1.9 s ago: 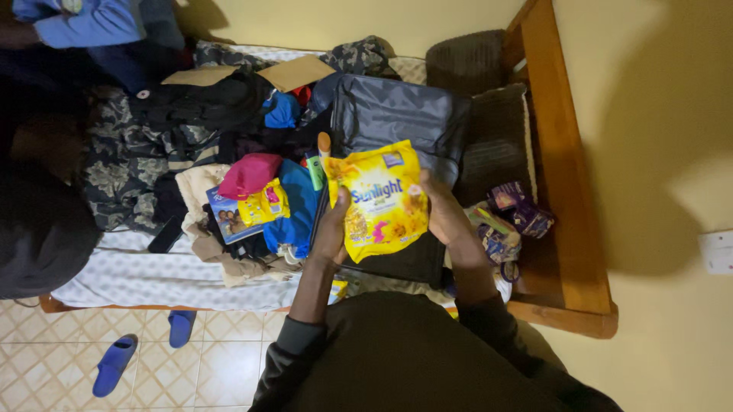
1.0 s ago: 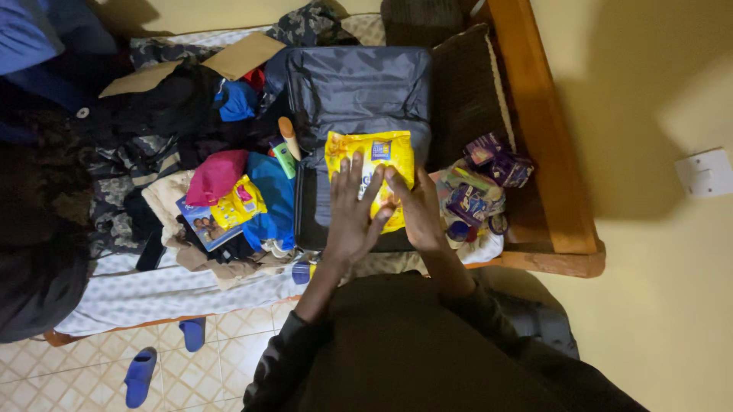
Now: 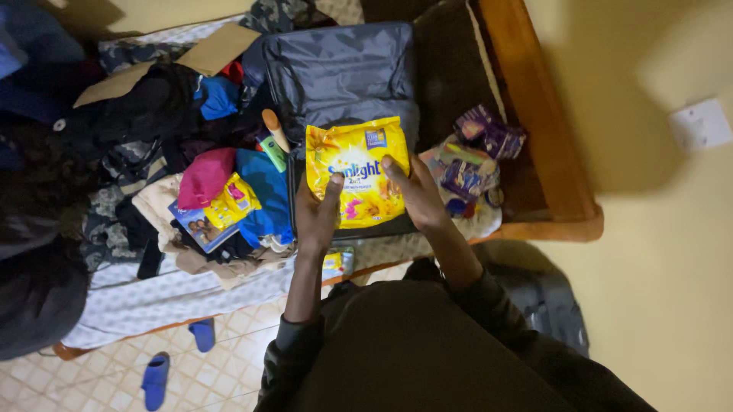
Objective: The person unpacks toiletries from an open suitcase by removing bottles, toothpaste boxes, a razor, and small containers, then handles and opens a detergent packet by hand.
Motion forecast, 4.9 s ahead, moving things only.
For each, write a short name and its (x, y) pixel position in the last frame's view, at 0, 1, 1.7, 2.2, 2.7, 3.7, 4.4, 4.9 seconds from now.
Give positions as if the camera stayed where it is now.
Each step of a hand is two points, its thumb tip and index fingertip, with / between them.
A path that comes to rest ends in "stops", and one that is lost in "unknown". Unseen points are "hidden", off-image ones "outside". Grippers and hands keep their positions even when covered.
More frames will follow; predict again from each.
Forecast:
plump yellow Sunlight detergent packet: (357, 173) (326, 161) (317, 178) (321, 178) (328, 169) (345, 172) (348, 179) (355, 188)
left hand: (338, 176)/(333, 163) (310, 169)/(311, 154) (306, 181)/(315, 164) (294, 184)/(314, 162) (296, 174)/(311, 158) (319, 185)/(332, 161) (302, 177)/(335, 155) (319, 166)/(323, 164)
right hand: (386, 161)/(376, 156) (350, 190)/(334, 167) (331, 179)/(338, 129) (344, 161)/(349, 116) (369, 155)/(359, 136) (325, 210)/(316, 162) (381, 160)/(367, 156) (378, 173)/(373, 155)

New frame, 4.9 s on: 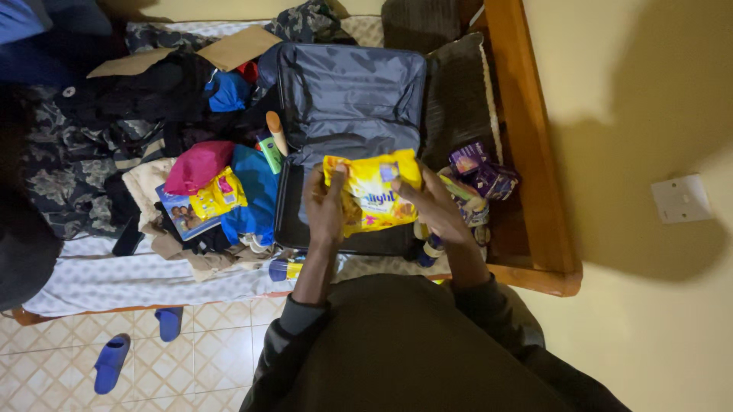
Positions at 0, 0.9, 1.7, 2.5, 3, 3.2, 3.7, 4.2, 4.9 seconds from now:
plump yellow Sunlight detergent packet: (372, 192) (377, 190) (375, 199) (391, 193) (405, 201) (406, 209) (406, 200) (400, 195) (400, 195)
left hand: (340, 167)/(344, 166) (376, 194)/(359, 170) (370, 201)/(362, 180) (352, 185)/(366, 192) (376, 226)/(381, 224) (384, 224)/(385, 222) (407, 208)/(406, 206) (391, 208)/(400, 208) (337, 190)/(354, 179)
right hand: (397, 180)/(392, 163) (423, 161)/(408, 156) (423, 161)/(412, 161) (401, 199)/(401, 185) (412, 193)/(416, 188) (412, 203)/(414, 199) (413, 193)/(415, 190) (397, 207)/(394, 208) (347, 186)/(340, 177)

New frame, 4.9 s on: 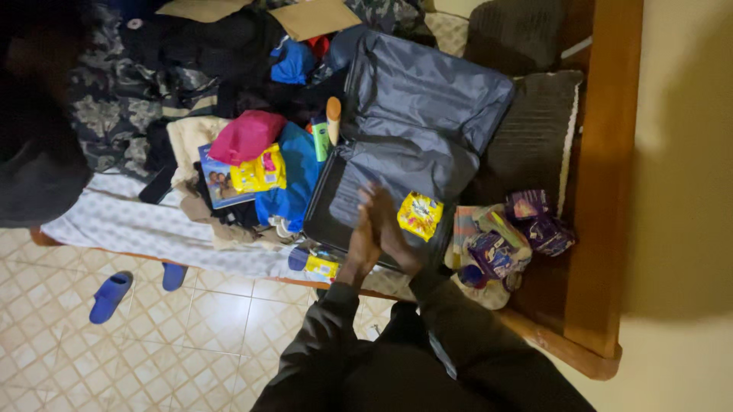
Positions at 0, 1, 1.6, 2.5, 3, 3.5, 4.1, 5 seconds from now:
plump yellow Sunlight detergent packet: (420, 215) (404, 221) (399, 221) (410, 211) (402, 236) stops
yellow Sunlight detergent packet with black round label: (259, 171) (259, 171) (259, 171) (259, 171) (259, 171) (249, 204) (309, 201) (385, 177)
grey fabric suitcase divider flap: (410, 158) (414, 142) (406, 153) stops
left hand: (359, 208)/(382, 198) (400, 225)/(396, 226) (400, 226)/(392, 227) (388, 220)/(393, 220) (287, 196)/(285, 196) (258, 206)/(260, 202) (294, 213)/(285, 209) (380, 219)/(372, 206)
right hand: (372, 204)/(366, 190) (479, 144)/(478, 145) (420, 210)/(417, 206) (399, 217)/(403, 213) (336, 203)/(332, 204) (310, 226)/(305, 227) (330, 220)/(324, 219) (394, 204)/(389, 200)

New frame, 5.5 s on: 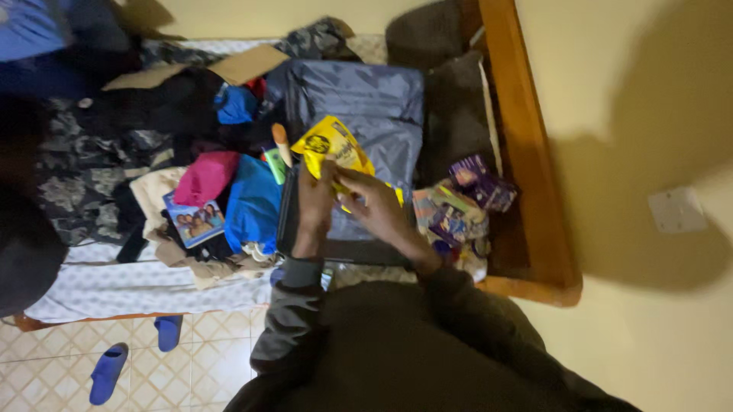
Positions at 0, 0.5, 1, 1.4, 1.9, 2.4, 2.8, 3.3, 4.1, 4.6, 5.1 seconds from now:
yellow Sunlight detergent packet with black round label: (333, 151) (361, 182) (374, 159) (380, 168) (373, 183) (378, 176) (395, 189) (397, 185) (398, 175) (410, 181) (411, 184)
left hand: (330, 159)/(325, 146) (338, 179)/(346, 170) (355, 180)/(343, 155) (357, 183)/(363, 170) (338, 164)/(345, 165) (369, 162)/(372, 161) (384, 176)/(380, 163) (390, 178)/(387, 170) (402, 186)/(402, 169) (391, 178)/(388, 163) (404, 178)/(400, 173)
right hand: (342, 195)/(337, 173) (393, 171)/(387, 163) (400, 159)/(397, 150) (410, 161)/(400, 151) (398, 171)/(394, 167) (389, 170)/(397, 159) (412, 175)/(413, 173) (411, 169)/(412, 162) (423, 166)/(420, 163) (433, 168)/(428, 164) (430, 173)/(427, 168)

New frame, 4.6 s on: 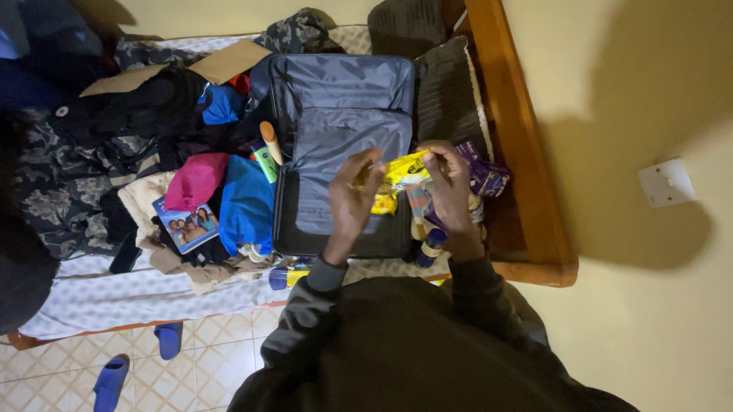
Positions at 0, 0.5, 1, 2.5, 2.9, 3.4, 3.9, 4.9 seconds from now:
yellow Sunlight detergent packet with black round label: (403, 171) (405, 173) (398, 179) (397, 179) (395, 179) (396, 183) (386, 182) (386, 171)
left hand: (384, 169)/(379, 154) (397, 168)/(392, 163) (387, 166)/(385, 163) (386, 174)/(381, 167) (385, 174)/(380, 169) (393, 169)/(390, 167) (379, 171)/(382, 171) (381, 165)/(384, 163)
right hand: (424, 156)/(420, 152) (423, 160)/(419, 156) (415, 161)/(409, 161) (402, 165)/(402, 159) (403, 165)/(403, 162) (402, 161)/(403, 153) (392, 173)/(403, 165) (397, 170)/(399, 165)

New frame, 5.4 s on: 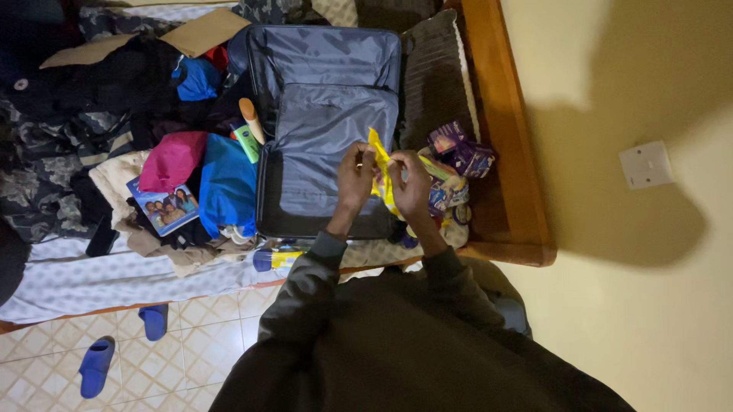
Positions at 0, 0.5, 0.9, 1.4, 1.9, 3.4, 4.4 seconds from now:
yellow Sunlight detergent packet with black round label: (383, 172) (382, 176) (382, 180) (381, 172) (383, 158) stops
left hand: (371, 149)/(374, 156) (367, 147)/(372, 154) (366, 145)/(371, 153) (373, 144)/(378, 141) (376, 147)/(375, 127) (378, 154)/(368, 144) (372, 150)/(368, 140)
right hand: (392, 161)/(393, 156) (383, 161)/(389, 156) (383, 162)/(386, 154) (386, 148)/(387, 144) (391, 151)/(380, 136) (398, 137)/(397, 131) (393, 138)/(393, 136)

